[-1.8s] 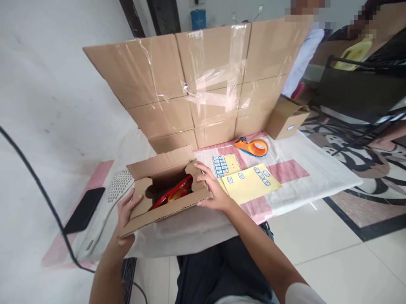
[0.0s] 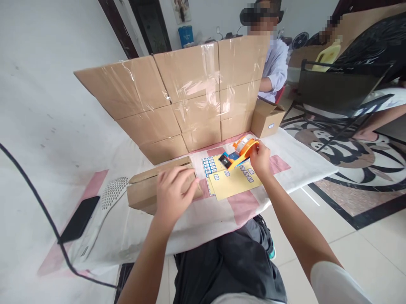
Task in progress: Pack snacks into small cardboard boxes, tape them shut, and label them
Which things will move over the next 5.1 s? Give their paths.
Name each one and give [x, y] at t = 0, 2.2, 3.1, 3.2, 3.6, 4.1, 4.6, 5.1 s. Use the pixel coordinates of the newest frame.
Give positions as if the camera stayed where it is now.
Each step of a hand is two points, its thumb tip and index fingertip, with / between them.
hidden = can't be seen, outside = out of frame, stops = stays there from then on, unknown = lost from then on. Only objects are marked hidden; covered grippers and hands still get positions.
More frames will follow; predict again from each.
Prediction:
small cardboard box: [160, 186] [166, 186] [166, 186] [169, 186] [171, 183] [168, 183] [165, 184] [165, 184]
orange tape dispenser: [240, 154] [252, 155] [233, 146] stops
strip of clear tape: hidden hidden [159, 187] [150, 177] [154, 178] [163, 175] stops
left hand: [197, 178]/[196, 171] [200, 223]/[193, 218] [151, 211]/[149, 204] [154, 196]/[143, 179] [162, 194]/[159, 179] [171, 187]/[165, 176] [151, 220]/[143, 208] [158, 218]/[153, 210]
right hand: [253, 147]/[248, 147] [263, 155]/[257, 153] [166, 177]/[169, 182] [160, 172]/[161, 177] [165, 174]/[167, 176] [219, 168]/[217, 160] [257, 188]/[260, 174] [255, 187]/[256, 178]

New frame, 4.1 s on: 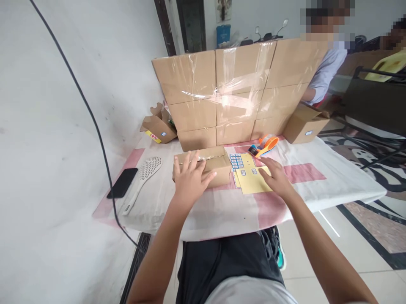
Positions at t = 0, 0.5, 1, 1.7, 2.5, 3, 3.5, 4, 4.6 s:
yellow sheet with a few labels: [255, 180] [255, 180] [255, 180] [263, 174] [265, 175] [259, 195] [263, 201] [275, 177] [269, 164]
left hand: [210, 170]/[204, 160] [185, 196]/[178, 185] [185, 197]/[181, 190] [187, 197]/[182, 193] [186, 195]/[182, 191] [202, 210]/[198, 204] [274, 218]/[277, 213] [228, 196]/[228, 195] [228, 206]/[220, 200]
right hand: [253, 164]/[250, 156] [288, 192]/[291, 179] [285, 190]/[286, 183] [282, 185]/[288, 178] [286, 186]/[287, 178] [283, 201]/[282, 193] [283, 216]/[287, 198] [298, 184]/[304, 174] [234, 201]/[233, 201]

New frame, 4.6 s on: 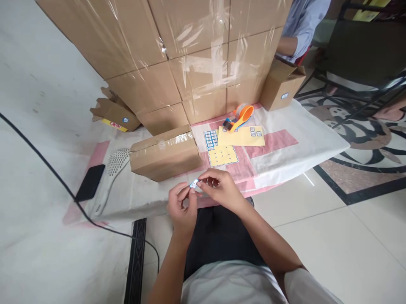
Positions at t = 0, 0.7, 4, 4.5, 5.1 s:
small blue and white label: [194, 184] [213, 183] [206, 152] [202, 145] [200, 146]
left hand: [193, 189]/[186, 184] [208, 186]/[207, 185] unknown
right hand: [197, 183]/[197, 184] [211, 185]/[209, 187] [209, 152]/[212, 155] [204, 147]/[208, 147] [204, 148]/[205, 149]

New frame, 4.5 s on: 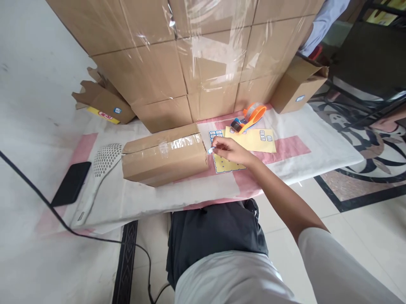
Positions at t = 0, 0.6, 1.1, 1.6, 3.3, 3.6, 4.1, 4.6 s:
small cardboard box: [165, 156] [165, 156] [166, 153] hidden [398, 149] [327, 109] [303, 89] [297, 86]
small blue and white label: [211, 150] [206, 152] [207, 151] [203, 150] hidden [342, 128] [316, 110] [296, 96]
right hand: [213, 151]/[217, 151] [212, 152]/[212, 154] [210, 150]/[211, 151] [204, 148]/[204, 141] [366, 172]/outside [313, 132]/[368, 114] [287, 108]/[332, 97] [278, 112]/[290, 102]

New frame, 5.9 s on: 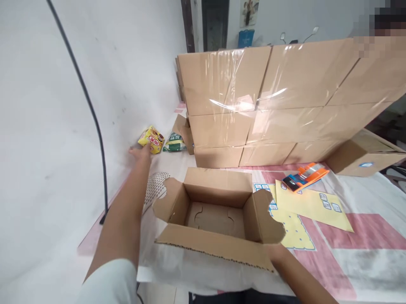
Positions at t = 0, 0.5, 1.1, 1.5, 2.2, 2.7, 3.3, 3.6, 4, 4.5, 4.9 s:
orange tape dispenser: [306, 177] [306, 177] [306, 177] [306, 177] [303, 179] [317, 185] [316, 179] [309, 182] [311, 181] [321, 181] [316, 186]
small cardboard box: hidden hidden [211, 219] [221, 214] [244, 217] [259, 234] stops
yellow snack box: hidden [154, 127] [247, 251] [247, 251] hidden hidden hidden hidden hidden hidden hidden

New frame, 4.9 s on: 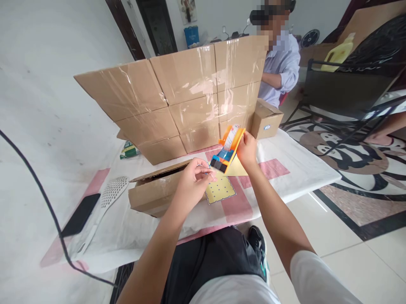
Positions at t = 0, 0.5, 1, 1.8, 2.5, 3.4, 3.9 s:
yellow sheet with a few labels: [237, 168] [237, 168] [237, 168] [237, 168] [237, 168] [237, 168] [223, 166]
strip of clear tape: hidden hidden hidden hidden [150, 176] [155, 181] [145, 184]
left hand: [217, 174]/[208, 170] [216, 177]/[206, 174] [226, 185]/[214, 183] [200, 195]/[190, 192] [148, 193]/[142, 187] [160, 193]/[162, 181] [171, 189]/[165, 173]

